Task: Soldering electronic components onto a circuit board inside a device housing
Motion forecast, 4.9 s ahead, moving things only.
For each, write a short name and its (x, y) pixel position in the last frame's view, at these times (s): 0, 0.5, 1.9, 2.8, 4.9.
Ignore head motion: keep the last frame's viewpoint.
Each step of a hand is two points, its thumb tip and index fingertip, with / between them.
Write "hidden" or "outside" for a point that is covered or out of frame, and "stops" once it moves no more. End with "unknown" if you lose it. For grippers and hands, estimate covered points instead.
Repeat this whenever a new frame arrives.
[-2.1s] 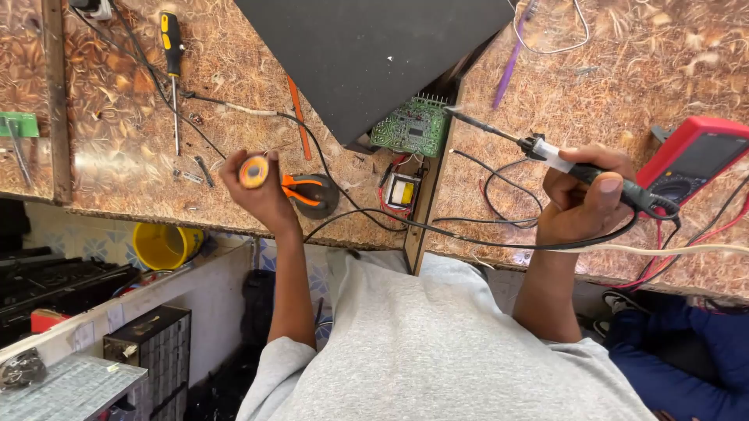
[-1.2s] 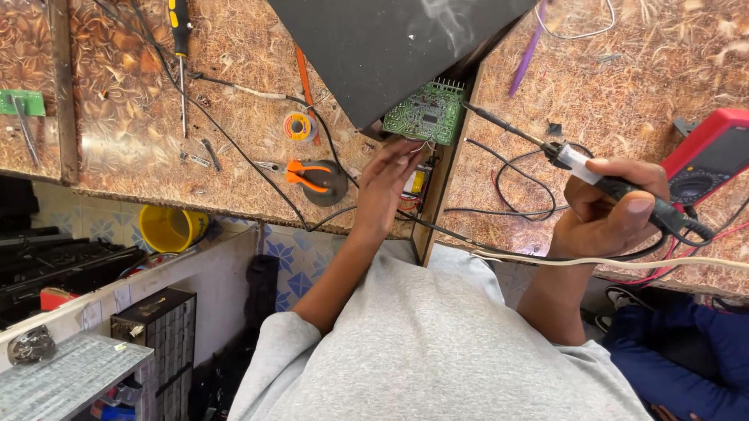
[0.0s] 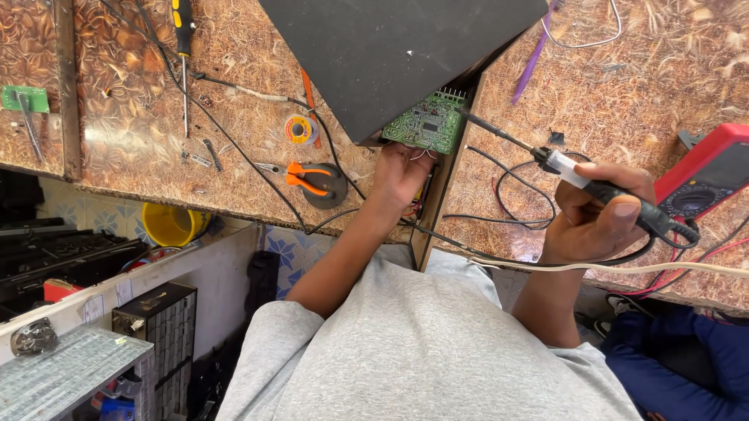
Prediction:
black and white soldering iron: (578, 175) (567, 166) (565, 174) (604, 181) (537, 146)
green circuit board with wooden panel: (426, 123) (426, 123) (425, 122) (426, 120) (459, 124)
right hand: (632, 204)/(589, 172) (613, 187)/(575, 161) (610, 198)/(570, 168) (582, 216)/(576, 169) (476, 167)/(504, 148)

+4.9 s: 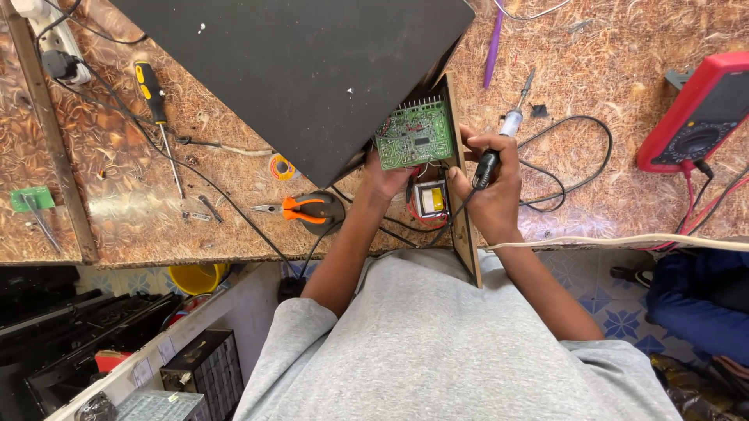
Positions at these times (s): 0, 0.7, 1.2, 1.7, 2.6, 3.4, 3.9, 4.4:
black and white soldering iron: (506, 133) (500, 142) (495, 136) (548, 124) (501, 162) (501, 159) (492, 162) (498, 165)
green circuit board with wooden panel: (417, 136) (409, 149) (404, 147) hidden hidden hidden hidden hidden
right hand: (451, 168)/(473, 143) (441, 181)/(469, 155) (438, 179)/(465, 150) (584, 194)/(576, 124) (554, 172)/(534, 158) (557, 167)/(531, 153) (545, 166)/(525, 155) (550, 173)/(531, 159)

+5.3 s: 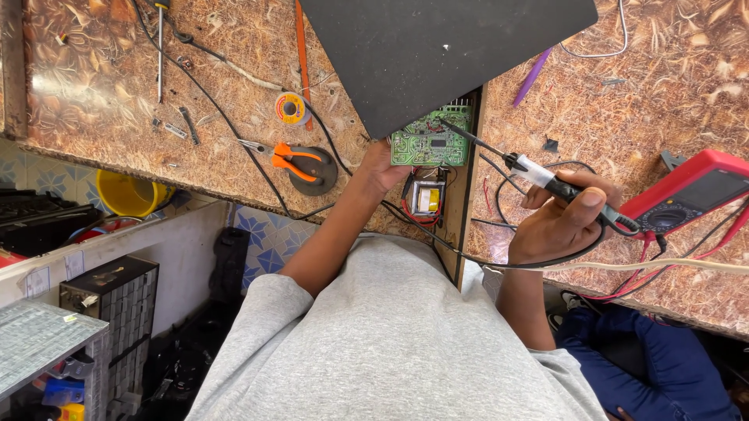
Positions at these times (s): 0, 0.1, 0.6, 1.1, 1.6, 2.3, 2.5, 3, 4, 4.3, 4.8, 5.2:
black and white soldering iron: (541, 178) (542, 178) (534, 179) (529, 182) (527, 181) (533, 178) (534, 177) (527, 178) (534, 175) (540, 162) (560, 122) (566, 104)
right hand: (598, 193)/(569, 180) (599, 198)/(571, 183) (589, 197)/(566, 184) (581, 202)/(558, 187) (578, 199)/(555, 186) (586, 198)/(563, 183) (585, 197)/(564, 182) (579, 200)/(556, 183) (588, 198)/(564, 183) (600, 173)/(566, 166) (629, 107)/(588, 118) (633, 83)/(587, 100)

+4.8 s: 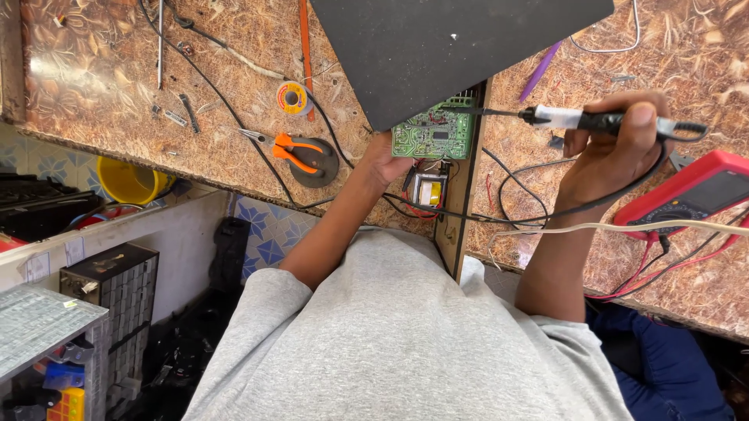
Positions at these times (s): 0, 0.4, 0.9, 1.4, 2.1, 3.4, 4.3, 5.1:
black and white soldering iron: (571, 119) (578, 101) (577, 98) (577, 100) (574, 103) (569, 100) (581, 90) (581, 91)
right hand: (644, 106)/(600, 116) (650, 81)/(600, 97) (653, 77)/(598, 93) (652, 81)/(598, 96) (652, 82)/(597, 96) (639, 78)/(589, 92) (652, 69)/(602, 78) (656, 67)/(603, 81)

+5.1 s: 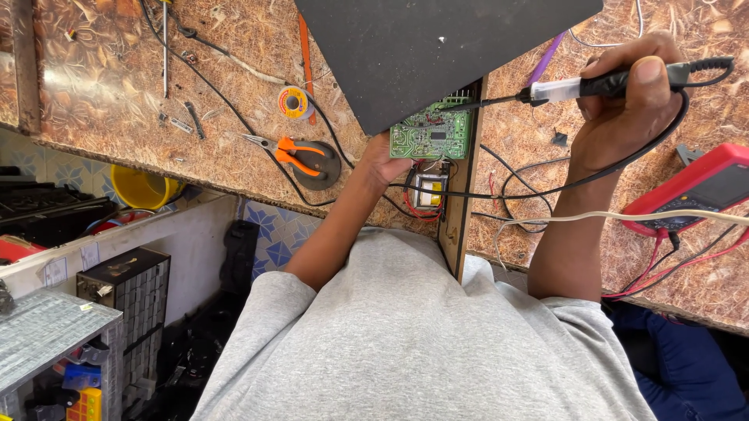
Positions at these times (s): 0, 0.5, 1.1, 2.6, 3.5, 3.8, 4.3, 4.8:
black and white soldering iron: (576, 88) (571, 89) (563, 90) (565, 114) (565, 165) (537, 173) (525, 178) (520, 180)
right hand: (649, 61)/(598, 76) (643, 62)/(594, 78) (631, 62)/(587, 74) (629, 111)/(588, 103) (575, 178)/(590, 158) (544, 194)/(542, 180) (531, 196)/(521, 184) (525, 196)/(514, 193)

